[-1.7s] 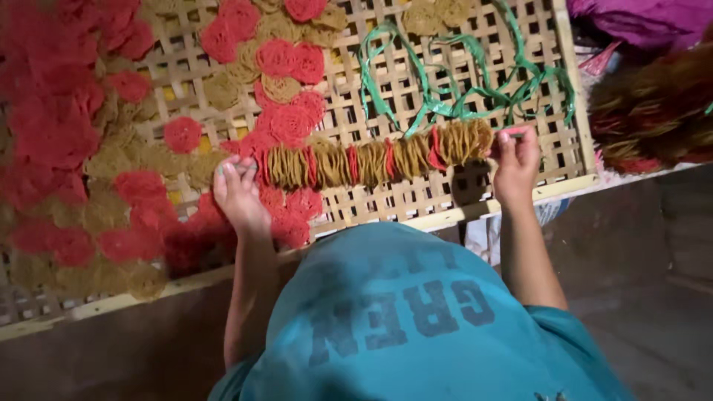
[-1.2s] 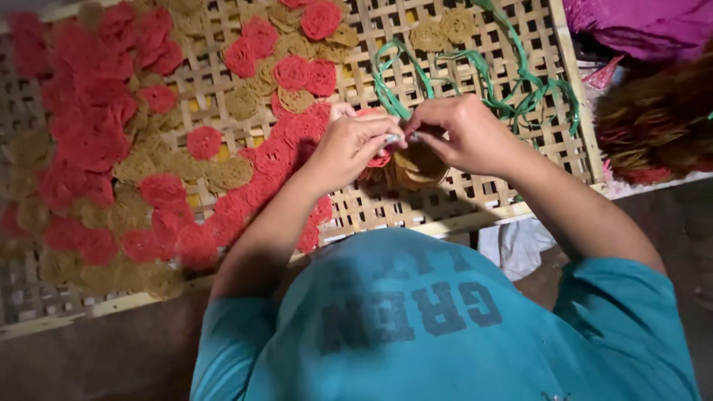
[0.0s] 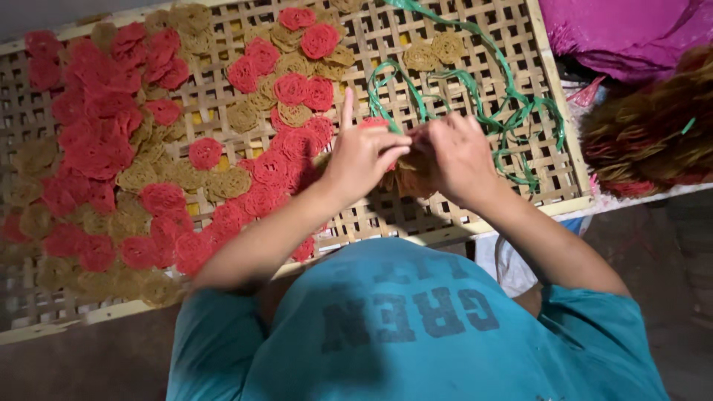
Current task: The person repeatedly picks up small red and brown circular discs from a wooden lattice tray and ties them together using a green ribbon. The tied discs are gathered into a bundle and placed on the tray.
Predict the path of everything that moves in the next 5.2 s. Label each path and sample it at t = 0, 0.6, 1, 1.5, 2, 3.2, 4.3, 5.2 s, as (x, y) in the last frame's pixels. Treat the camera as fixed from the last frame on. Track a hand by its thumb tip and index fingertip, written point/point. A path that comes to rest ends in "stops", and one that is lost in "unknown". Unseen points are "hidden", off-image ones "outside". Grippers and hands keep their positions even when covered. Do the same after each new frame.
string of red and brown discs on green ribbon: (399, 172) (387, 179) (381, 146) (378, 150) (373, 161) (365, 155) (374, 159) (379, 162)
left hand: (404, 150)/(407, 144) (385, 143)/(388, 145) (380, 115)/(383, 110) (370, 134)/(373, 130) (360, 157)/(349, 149) (372, 157)/(373, 153) (348, 158)/(338, 155) (378, 163)/(378, 158)
right hand: (415, 155)/(418, 139) (401, 169)/(407, 123) (398, 146)/(399, 130) (381, 156)/(389, 149) (392, 173)/(396, 174) (373, 155)/(377, 143) (396, 172)/(398, 174) (398, 169)/(398, 161)

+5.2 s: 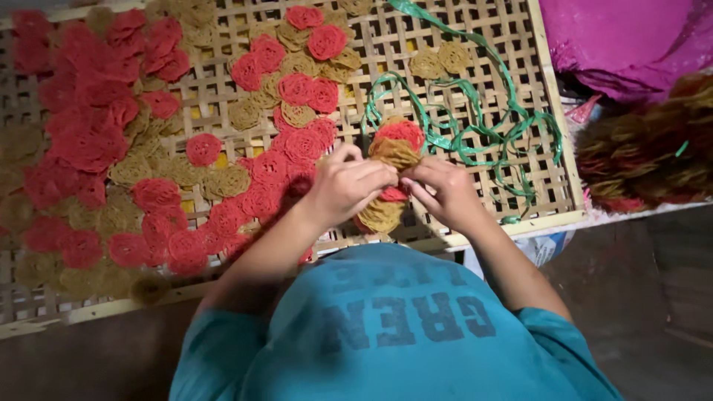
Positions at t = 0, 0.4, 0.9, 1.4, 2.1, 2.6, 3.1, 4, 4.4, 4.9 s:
string of red and brown discs on green ribbon: (388, 176) (395, 184) (392, 186) (390, 185) (396, 178) (393, 178) (392, 180) (389, 185) (382, 186) (366, 179)
left hand: (387, 178)/(388, 173) (397, 183)/(397, 164) (395, 183)/(401, 177) (392, 184)/(398, 173) (395, 169)/(404, 167) (395, 168)/(399, 168) (397, 169)/(402, 162) (359, 174)/(343, 166) (349, 153)/(369, 166) (324, 134)/(373, 146)
right hand: (406, 184)/(406, 176) (410, 176)/(408, 170) (407, 172)/(403, 162) (415, 183)/(403, 173) (407, 175)/(415, 174) (404, 171)/(411, 161) (402, 181)/(411, 163) (422, 208)/(417, 193) (419, 194)/(428, 182) (423, 172)/(476, 124)

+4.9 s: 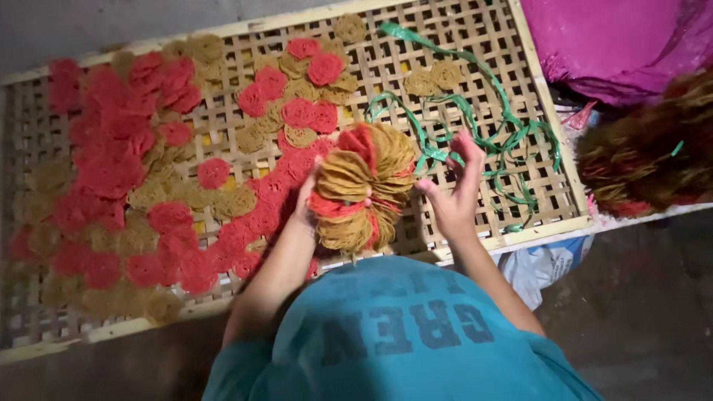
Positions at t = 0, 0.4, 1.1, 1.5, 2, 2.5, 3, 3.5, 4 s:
string of red and brown discs on green ribbon: (362, 189) (381, 194) (382, 217) (384, 196) (439, 169) (610, 137) outside outside outside
left hand: (319, 149)/(367, 158) (325, 156)/(371, 164) (373, 178)/(393, 161) (327, 156)/(378, 170) (431, 111)/(444, 108) (581, 226)/(605, 199) (488, 166)/(505, 146) (471, 165)/(482, 148) (397, 188)/(400, 169)
right hand: (414, 179)/(461, 131) (410, 201)/(433, 153) (402, 210)/(392, 164) (438, 227)/(471, 132) (493, 179)/(466, 142) outside/(659, 122) outside outside outside

